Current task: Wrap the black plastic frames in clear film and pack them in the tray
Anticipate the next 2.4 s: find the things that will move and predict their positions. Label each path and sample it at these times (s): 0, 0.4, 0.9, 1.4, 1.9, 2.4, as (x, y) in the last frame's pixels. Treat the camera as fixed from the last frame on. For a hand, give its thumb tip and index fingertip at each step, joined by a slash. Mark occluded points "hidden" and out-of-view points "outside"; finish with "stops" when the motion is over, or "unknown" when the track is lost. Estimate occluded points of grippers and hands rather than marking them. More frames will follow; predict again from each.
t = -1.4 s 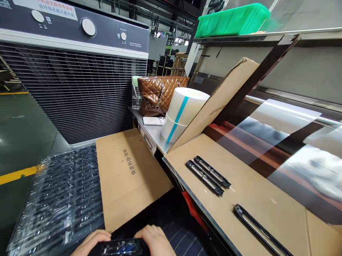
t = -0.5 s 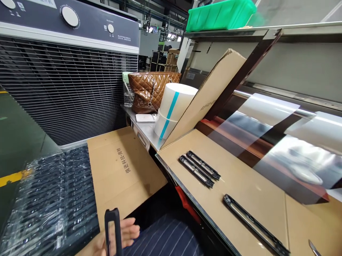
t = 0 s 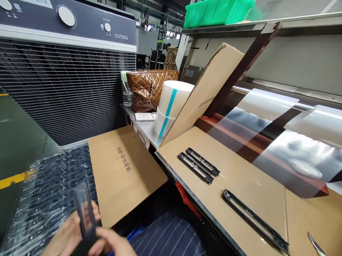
black plastic frame: (85, 215) (76, 219) (68, 222) (74, 227) (83, 224) (84, 221)
flat printed cardboard sheet: (124, 172) (126, 162) (135, 164) (124, 169) (127, 169) (125, 171)
right hand: outside/(94, 236) (113, 206)/(107, 203) (117, 204)/(111, 201) (106, 221)/(103, 218) (113, 223)/(111, 203) (116, 218)/(111, 206)

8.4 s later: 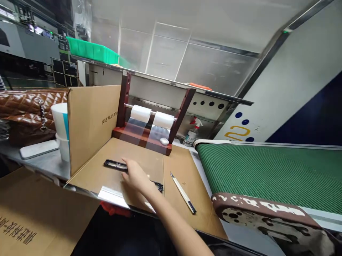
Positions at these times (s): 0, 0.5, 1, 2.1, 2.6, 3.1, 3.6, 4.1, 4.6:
black plastic frame: (118, 166) (118, 164) (117, 177) (104, 198) (106, 194) stops
black plastic frame: (154, 186) (154, 186) (154, 186) (154, 186) (148, 185) (149, 187) (149, 181) (146, 181) (144, 182)
right hand: (125, 173)/(122, 159) (124, 169)/(123, 156) (124, 182)/(121, 167) (113, 209)/(113, 187) (138, 190)/(137, 174) (156, 195)/(156, 180) (162, 189)/(160, 174) (158, 189)/(155, 174) (158, 196)/(151, 178)

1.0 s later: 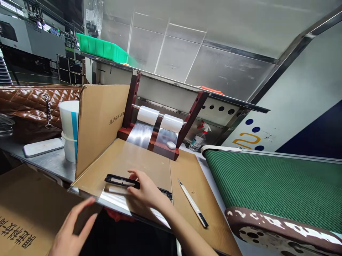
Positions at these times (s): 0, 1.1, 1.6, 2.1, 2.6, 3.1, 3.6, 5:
black plastic frame: (122, 182) (110, 205) (112, 202) stops
black plastic frame: (161, 191) (161, 191) (153, 191) (154, 193) (155, 186) (152, 187) (150, 188) (153, 192)
right hand: (130, 188)/(127, 171) (119, 218)/(119, 193) (146, 198)/(145, 180) (165, 205)/(165, 188) (172, 199)/(170, 182) (168, 199)/(166, 182) (168, 207)/(162, 186) (172, 206)/(170, 185)

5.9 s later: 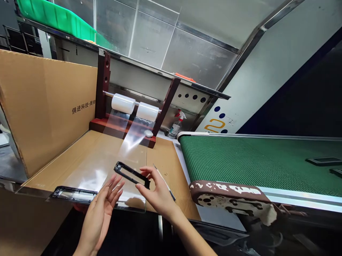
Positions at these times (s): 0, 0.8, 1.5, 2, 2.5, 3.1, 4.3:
black plastic frame: (132, 176) (125, 183) (127, 182) (130, 176) (126, 180) (125, 180) (123, 182)
right hand: (139, 185)/(139, 170) (135, 191)/(133, 181) (135, 189)/(133, 179) (138, 185)/(138, 176) (136, 187)/(135, 181) (135, 189)/(134, 183) (133, 189)/(133, 183)

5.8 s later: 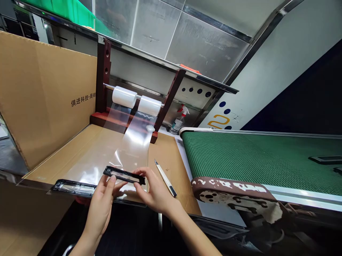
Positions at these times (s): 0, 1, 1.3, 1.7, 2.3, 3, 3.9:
black plastic frame: (75, 188) (81, 190) (75, 189) (77, 189) (77, 190) (68, 197) (72, 196)
black plastic frame: (125, 176) (131, 189) stops
left hand: (118, 174)/(116, 164) (23, 208)/(30, 205) (48, 198)/(54, 194) (47, 196)/(51, 196) (44, 199)/(46, 201) (40, 201)/(42, 204) (69, 199)/(80, 194)
right hand: (137, 183)/(135, 173) (106, 200)/(108, 180) (85, 197)/(84, 178) (91, 197)/(90, 179) (92, 197)/(92, 181) (89, 202)/(86, 188) (89, 204)/(86, 188)

